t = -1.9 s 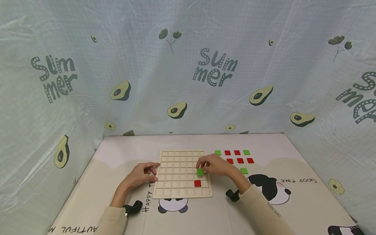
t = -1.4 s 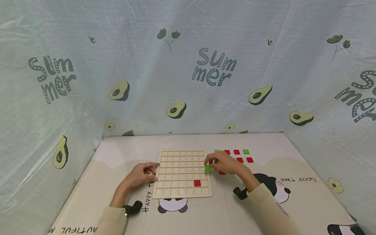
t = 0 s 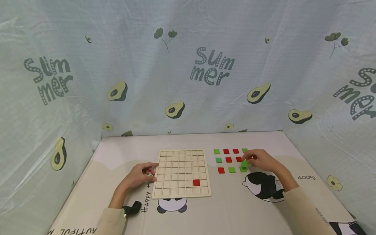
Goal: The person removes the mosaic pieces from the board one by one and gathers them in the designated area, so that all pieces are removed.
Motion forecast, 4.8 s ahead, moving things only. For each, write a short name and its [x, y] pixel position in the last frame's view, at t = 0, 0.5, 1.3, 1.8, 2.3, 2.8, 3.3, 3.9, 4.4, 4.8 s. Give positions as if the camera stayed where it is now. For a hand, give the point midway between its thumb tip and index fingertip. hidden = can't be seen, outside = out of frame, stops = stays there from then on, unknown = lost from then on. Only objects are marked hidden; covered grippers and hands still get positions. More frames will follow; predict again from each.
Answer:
green square mosaic tile: [245, 164] [253, 167] stops
right hand: [243, 161] [250, 164] [251, 167] [250, 168] [250, 169] [248, 167] [239, 165] [220, 166] [202, 172] [194, 178]

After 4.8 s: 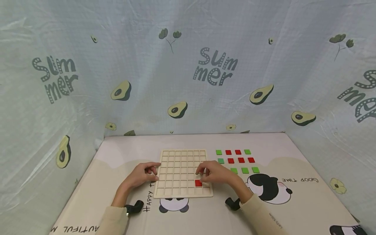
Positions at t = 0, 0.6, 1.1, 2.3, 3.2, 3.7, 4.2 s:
red square mosaic tile: [199, 183] [199, 183] [198, 183] [198, 183] [199, 183] [199, 182] [204, 178]

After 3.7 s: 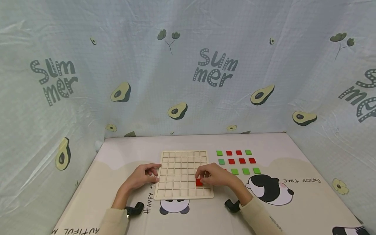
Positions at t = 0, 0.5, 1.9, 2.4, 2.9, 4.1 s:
red square mosaic tile: [199, 183] [205, 180] [228, 183] [227, 183] [227, 183] hidden
right hand: [196, 180] [202, 177] [225, 180] [225, 181] [225, 184] unknown

